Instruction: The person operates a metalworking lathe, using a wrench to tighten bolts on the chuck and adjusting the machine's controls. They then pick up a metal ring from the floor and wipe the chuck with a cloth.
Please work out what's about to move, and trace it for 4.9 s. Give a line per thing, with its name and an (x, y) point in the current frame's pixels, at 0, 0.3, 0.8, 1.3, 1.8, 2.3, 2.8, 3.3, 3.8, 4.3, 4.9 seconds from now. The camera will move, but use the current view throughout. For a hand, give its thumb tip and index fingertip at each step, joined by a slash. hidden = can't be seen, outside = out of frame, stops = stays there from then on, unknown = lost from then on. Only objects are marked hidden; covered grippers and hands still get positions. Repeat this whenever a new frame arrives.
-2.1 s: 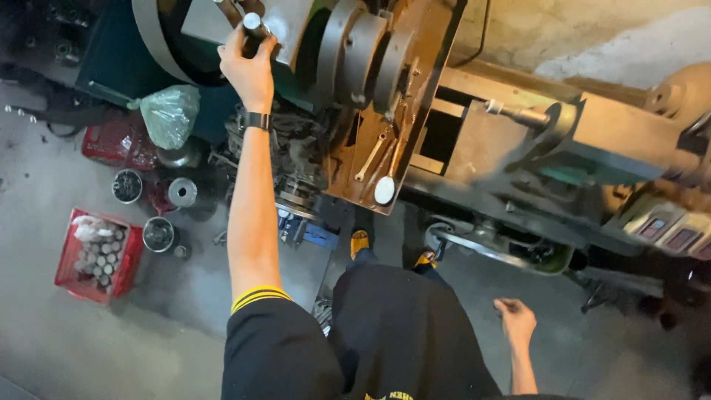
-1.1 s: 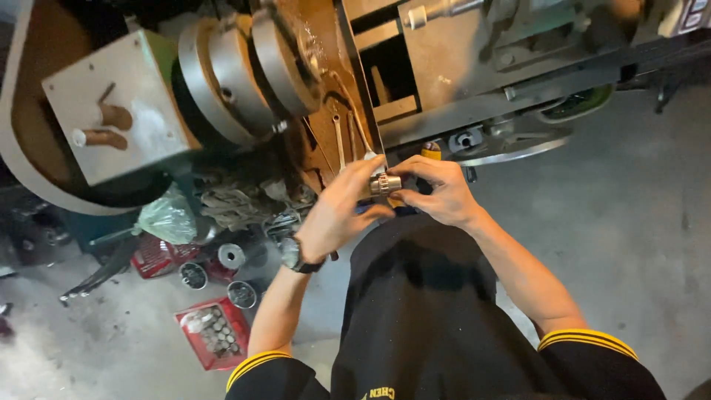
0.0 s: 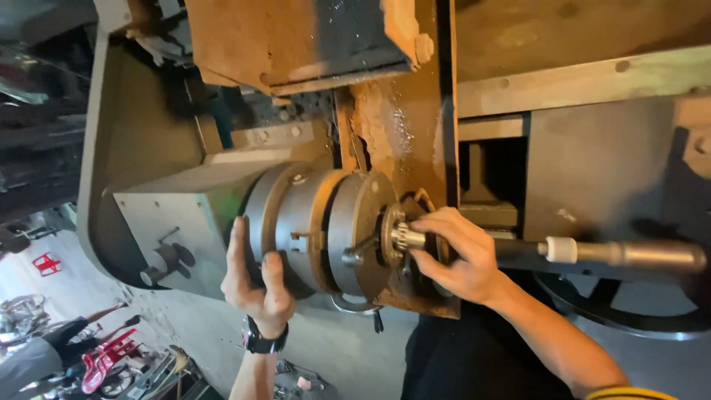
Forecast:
long-handled metal tool with round head: (441, 269) (441, 269) (441, 269) (441, 269) (441, 269) (441, 269) (441, 269) (441, 269) (441, 269) (441, 269) (437, 255)
round steel lathe chuck: (322, 233) (323, 234) (322, 232) (319, 231) (320, 239) (334, 260) (338, 256) (338, 268) (323, 285) (290, 349) (328, 227)
left hand: (267, 255)/(235, 226) (264, 253)/(234, 226) (266, 251)/(234, 223) (261, 249)/(233, 223) (260, 253)/(232, 224) (402, 263)/(308, 281) (395, 249)/(324, 260) (396, 244)/(327, 266) (396, 245)/(321, 277) (314, 354)/(236, 392) (258, 251)/(232, 219)
right hand: (410, 250)/(415, 226) (405, 246)/(408, 229) (405, 244)/(405, 226) (401, 242)/(402, 225) (394, 251)/(401, 217) (387, 173)/(341, 182) (392, 177)/(347, 179) (395, 188)/(349, 182) (369, 175)/(344, 184) (453, 220)/(454, 200) (456, 285)/(461, 283)

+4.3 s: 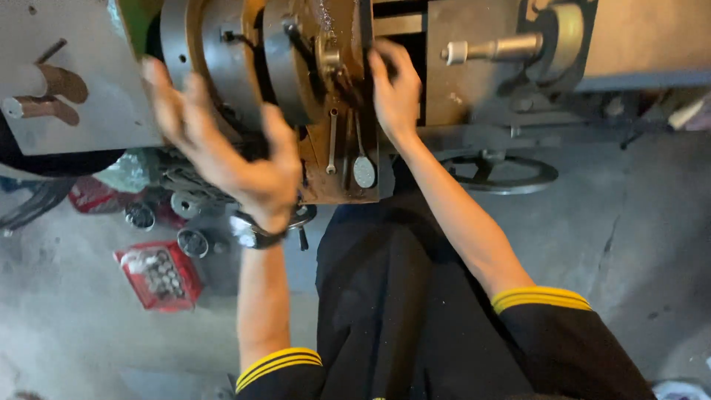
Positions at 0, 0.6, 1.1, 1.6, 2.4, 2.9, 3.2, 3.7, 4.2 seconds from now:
small steel cylindrical plug with gear teeth: (331, 57) (331, 57) (331, 57) hidden hidden hidden hidden outside (78, 79)
long-handled metal tool with round head: (361, 153) (361, 136) (353, 151) (319, 172) (318, 168) (313, 163) (332, 176) (369, 147) (375, 141)
left hand: (263, 99)/(188, 82) (189, 32)/(153, 5) (201, 83)/(151, 51) (342, 75)/(336, 26) (350, 67)/(333, 41) (363, 64)/(342, 27) (365, 68)/(347, 30) (376, 6)/outside (69, 155)/(70, 161)
right hand: (375, 59)/(375, 45) (375, 171)/(379, 168) (339, 160)/(343, 161) (319, 195)/(297, 191) (307, 185)/(295, 183) (302, 179)/(290, 175) (330, 212)/(321, 217) (359, 175)/(375, 152) (488, 223)/(487, 215)

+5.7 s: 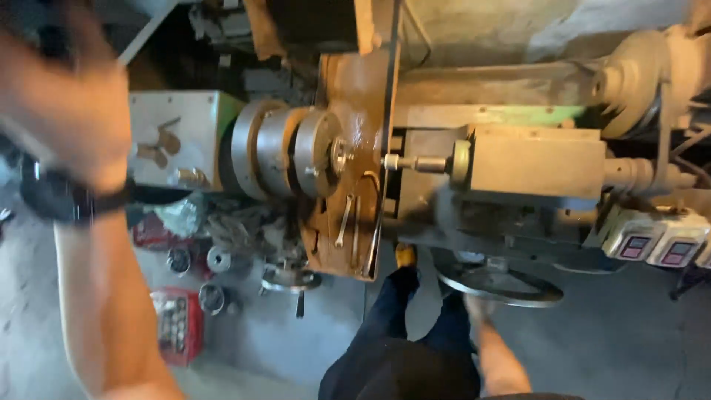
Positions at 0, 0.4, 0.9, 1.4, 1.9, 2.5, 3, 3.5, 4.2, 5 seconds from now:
curved grey-green chuck guard: hidden (243, 164) (279, 177) stops
large handwheel with crank handle: (498, 284) (503, 283) (494, 280) (524, 305) (524, 305) (524, 305) (488, 275) (498, 276) stops
small chrome handwheel with handle: (291, 280) (291, 280) (287, 269) (301, 298) (301, 298) (301, 298) (290, 295) (293, 283) (297, 284) (296, 301)
right hand: (469, 283)/(476, 273) (483, 313)/(479, 315) (530, 298)/(534, 308) (633, 252)/(701, 239) (618, 239)/(670, 224) (664, 246)/(670, 235) (542, 311)/(545, 318) (537, 315)/(541, 320) (433, 311)/(445, 304) (518, 323)/(520, 322)

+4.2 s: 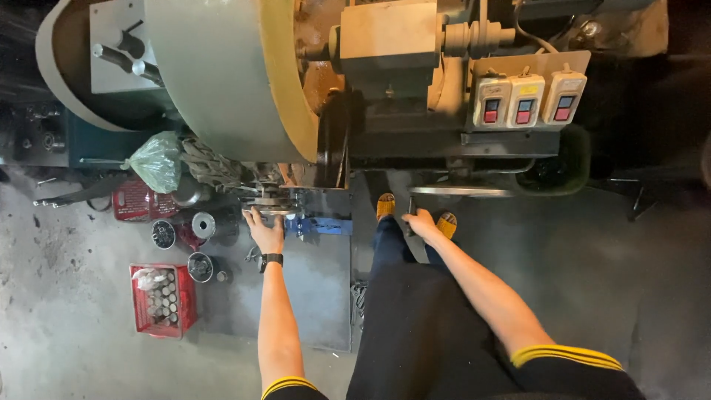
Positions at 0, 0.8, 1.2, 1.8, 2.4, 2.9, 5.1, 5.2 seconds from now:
left hand: (279, 216)/(252, 207) (280, 232)/(261, 224) (395, 251)/(390, 233) (410, 240)/(408, 221) (412, 218)/(411, 201) (487, 141)/(502, 113) unknown
right hand: (398, 219)/(410, 216) (474, 219)/(477, 221) (394, 216)/(405, 218) (483, 219)/(483, 216) (478, 206)/(488, 208) (524, 152)/(533, 117) (471, 219)/(472, 227) (491, 222)/(495, 227)

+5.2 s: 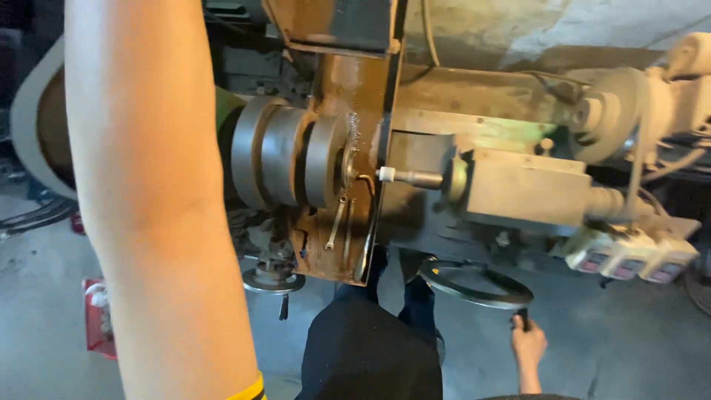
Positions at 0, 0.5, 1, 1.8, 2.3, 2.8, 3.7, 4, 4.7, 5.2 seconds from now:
small steel cylindrical plug with gear teeth: (163, 201) (163, 201) (153, 181) (340, 291) (380, 200) (364, 167) (355, 156) (353, 160) stops
right hand: (516, 319)/(517, 322) (426, 299)/(428, 295) (510, 323)/(511, 320) (341, 299)/(347, 279) (381, 210)/(384, 196) (363, 176)/(370, 160) (355, 161)/(359, 147) (352, 162)/(355, 147) (365, 94)/(327, 100) (356, 95)/(321, 106)

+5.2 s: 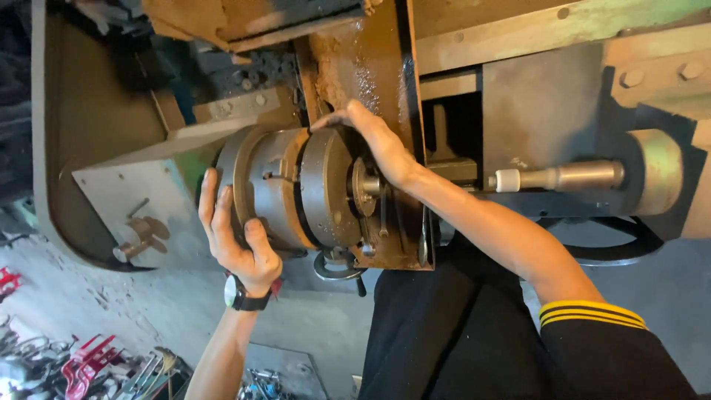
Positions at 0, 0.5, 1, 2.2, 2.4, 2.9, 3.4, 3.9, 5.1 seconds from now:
small steel cylindrical plug with gear teeth: (372, 186) (372, 186) (372, 186) (372, 186) (372, 186) (372, 186) hidden hidden (251, 298)
long-handled metal tool with round head: (424, 239) (424, 239) (424, 239) (424, 239) (418, 245) (395, 281) (363, 332) (376, 289) (405, 251)
round steel lathe chuck: (292, 187) (290, 184) (290, 186) (291, 237) (290, 236) (265, 278) (231, 340) stops
left hand: (248, 216)/(225, 182) (247, 214)/(224, 180) (249, 215)/(226, 182) (250, 224)/(220, 219) (254, 218)/(219, 214) (255, 264)/(218, 277) (370, 225)/(377, 213) (387, 179)/(391, 153) (264, 282)/(238, 271)
right hand: (348, 109)/(311, 130) (346, 110)/(313, 128) (346, 105)/(311, 127) (422, 260)/(433, 255) (418, 263)/(434, 261) (400, 273)/(395, 270) (373, 323)/(350, 314) (375, 285)/(361, 274) (414, 260)/(419, 237)

